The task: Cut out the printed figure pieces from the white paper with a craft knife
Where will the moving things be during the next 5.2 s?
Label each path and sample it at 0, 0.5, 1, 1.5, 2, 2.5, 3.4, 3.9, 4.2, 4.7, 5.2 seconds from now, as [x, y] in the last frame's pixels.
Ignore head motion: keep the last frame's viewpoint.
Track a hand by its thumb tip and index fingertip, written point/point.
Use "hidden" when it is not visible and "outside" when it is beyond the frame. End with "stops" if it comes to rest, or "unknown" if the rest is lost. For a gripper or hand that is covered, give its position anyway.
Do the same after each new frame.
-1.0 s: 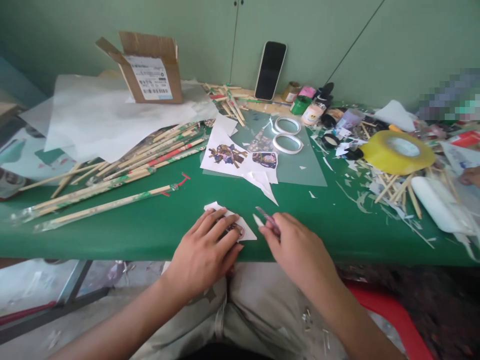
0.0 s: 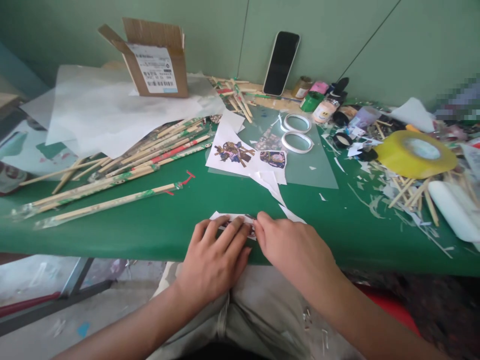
craft knife: [253, 217] [254, 219] [261, 225] [273, 236] [269, 223] [274, 206] [227, 210] [239, 220] [267, 240] [250, 212] [241, 214]
narrow printed paper figure piece: [236, 223] [238, 224] [240, 223] [241, 224] [237, 227] [233, 228] [221, 222] [230, 230] stops
small tapered white paper offcut: hidden hidden hidden [262, 227] [257, 225] [258, 217] [257, 212] stops
left hand: [246, 243]/[250, 226] [247, 243]/[251, 226] [247, 243]/[252, 227] [247, 242]/[253, 226] [245, 251]/[249, 239] [237, 251]/[243, 247] [227, 251]/[229, 240] [228, 250]/[232, 230] [228, 249]/[235, 233] [236, 249]/[230, 244] [219, 220]/[217, 205]
right hand: [261, 224]/[269, 235] [267, 227]/[271, 235] [274, 234]/[279, 244] [283, 244]/[289, 259] [264, 228]/[271, 234] [271, 212]/[273, 212] [240, 217]/[243, 226] [256, 231]/[257, 239] [280, 246]/[283, 257] [243, 228]/[247, 225] [237, 222]/[239, 220]

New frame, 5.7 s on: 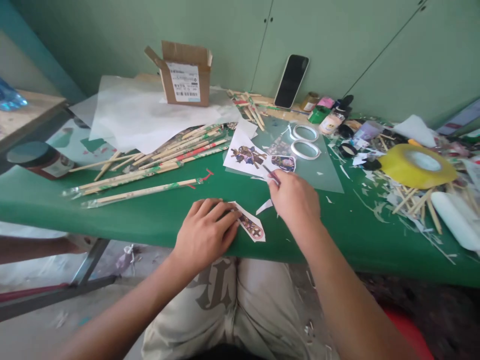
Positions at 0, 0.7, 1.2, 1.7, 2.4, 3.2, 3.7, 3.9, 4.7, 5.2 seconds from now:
craft knife: [271, 176] [252, 204] [242, 207] [243, 210] [244, 212] [250, 214] [250, 215] [252, 216] [258, 217] [261, 217]
narrow printed paper figure piece: [248, 222] [250, 219] [241, 211] [239, 213] [239, 212] [243, 213] [243, 214] [244, 214] [248, 214] [250, 215]
left hand: [237, 222]/[241, 214] [244, 236]/[251, 224] [244, 239]/[248, 218] stops
right hand: [273, 180]/[270, 180] [255, 207]/[260, 216] [249, 208]/[258, 219] [250, 213]/[256, 222] [260, 217]/[259, 223] [269, 220]/[265, 225] [269, 222]/[266, 226] [271, 222]/[267, 227] [282, 225]/[273, 227] [281, 225]/[277, 228]

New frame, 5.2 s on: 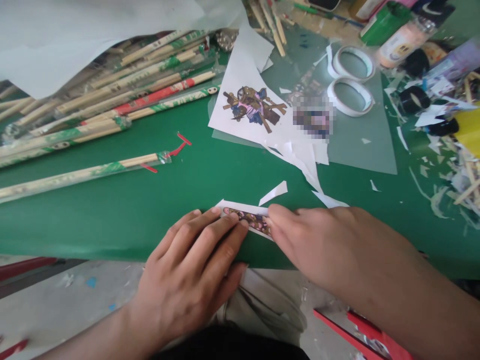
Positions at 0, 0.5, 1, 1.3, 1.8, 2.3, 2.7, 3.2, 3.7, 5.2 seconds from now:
craft knife: [265, 215] [271, 216] [277, 217] [282, 219] [286, 221] [319, 225] [283, 233] [280, 210] [305, 207] [280, 211]
narrow printed paper figure piece: [248, 220] [251, 220] [252, 220] [253, 220] [253, 219] [256, 228] [249, 241] [252, 245] [259, 230] [264, 220]
thin straight white paper strip: hidden hidden hidden hidden hidden hidden [249, 227] [244, 217] hidden hidden
left hand: [241, 259]/[246, 228] [240, 258]/[250, 228] [239, 256]/[251, 228] [238, 256]/[249, 228] [237, 255]/[248, 228] [248, 255]/[259, 234] [249, 262]/[258, 258] [241, 264]/[256, 258] [263, 261]/[271, 234] [264, 252]/[274, 229]
right hand: [295, 230]/[291, 239] [300, 230]/[298, 240] [307, 229]/[307, 242] [307, 230]/[312, 244] [313, 236]/[318, 248] [306, 227]/[309, 233] [274, 240]/[274, 241] [273, 216]/[269, 220] [310, 218]/[314, 235] [290, 211]/[304, 225]

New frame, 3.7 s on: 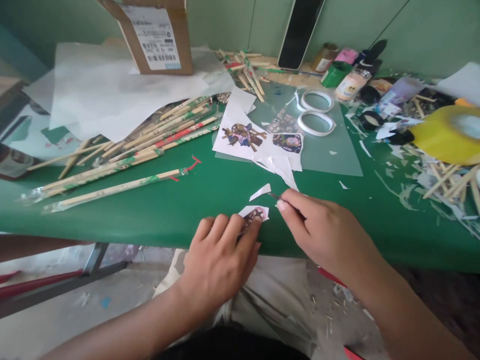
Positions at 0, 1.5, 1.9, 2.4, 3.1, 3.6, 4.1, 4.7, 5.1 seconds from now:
craft knife: [279, 198] [268, 206] [268, 206] [267, 207] [270, 208] [272, 209] stops
narrow printed paper figure piece: [250, 217] [254, 212] [256, 212] [256, 211] [256, 211] [256, 212] [258, 215] [261, 228] [261, 228]
left hand: [253, 238]/[258, 219] [255, 234]/[261, 217] [255, 235]/[261, 218] [253, 234]/[261, 217] [253, 234]/[262, 217] [255, 236]/[262, 215] [267, 246]/[266, 218] [253, 247]/[268, 218] [248, 241]/[268, 218]
right hand: [281, 204]/[289, 218] [275, 205]/[286, 215] [275, 207]/[286, 217] [286, 213]/[287, 222] [285, 218]/[288, 226] [286, 220]/[288, 232] [283, 212]/[290, 224] [285, 216]/[292, 226] [286, 218]/[294, 229]

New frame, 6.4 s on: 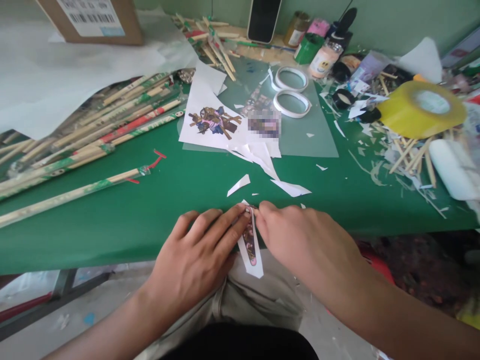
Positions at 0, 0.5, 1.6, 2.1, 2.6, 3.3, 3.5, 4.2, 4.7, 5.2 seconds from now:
craft knife: [254, 206] [256, 208] [259, 210] [272, 191] [288, 203] [312, 233] [316, 235] [271, 206] [255, 194] [255, 195]
narrow printed paper figure piece: [250, 241] [252, 242] [258, 235] [265, 214] [263, 219] [271, 254] [275, 258] [248, 217] stops
left hand: [233, 244]/[249, 216] [236, 244]/[251, 217] [240, 243]/[254, 217] [253, 243]/[256, 212] [241, 244]/[245, 221] [240, 225]/[235, 249] [240, 229]/[233, 253] [229, 237]/[245, 219] stops
right hand: [273, 215]/[276, 229] [275, 216]/[278, 230] [274, 220]/[279, 237] [263, 206]/[273, 202] [274, 208]/[282, 215] [286, 244]/[288, 252] [287, 247]/[292, 257] [257, 213]/[275, 219] [249, 203]/[266, 214] [245, 211]/[263, 216]

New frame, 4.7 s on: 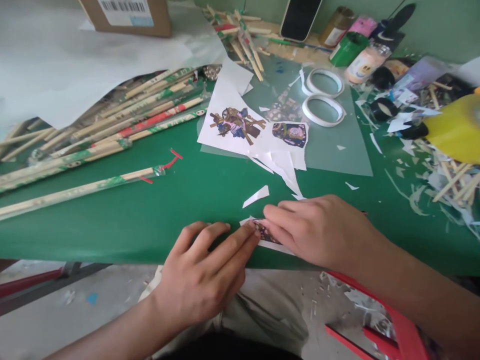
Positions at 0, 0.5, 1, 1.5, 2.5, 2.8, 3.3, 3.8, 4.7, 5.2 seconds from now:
craft knife: [275, 208] [275, 209] [273, 210] [267, 215] [264, 204] [265, 214] [274, 197] [256, 203] [261, 226] [264, 225]
narrow printed paper figure piece: [265, 233] [263, 235] [263, 233] [263, 232] [280, 248] [281, 251] [278, 244] [274, 239] [265, 236] [266, 237]
small curved white paper trimming: hidden hidden hidden hidden hidden hidden [246, 222] [250, 203] [262, 193] [262, 193]
left hand: [239, 254]/[259, 236] [241, 254]/[259, 237] [242, 254]/[258, 236] [243, 256]/[259, 236] [240, 259]/[258, 244] [241, 258]/[258, 243] [243, 261]/[263, 242] [246, 260]/[263, 244] [244, 258]/[263, 241] [248, 259]/[265, 241]
right hand: [267, 218]/[284, 231] [262, 226]/[280, 233] [267, 228]/[282, 234] [273, 228]/[283, 237] [255, 210]/[255, 211] [255, 226]/[262, 228] [269, 203]/[269, 204] [254, 200]/[254, 203] [268, 224]/[255, 226] [272, 226]/[288, 244]

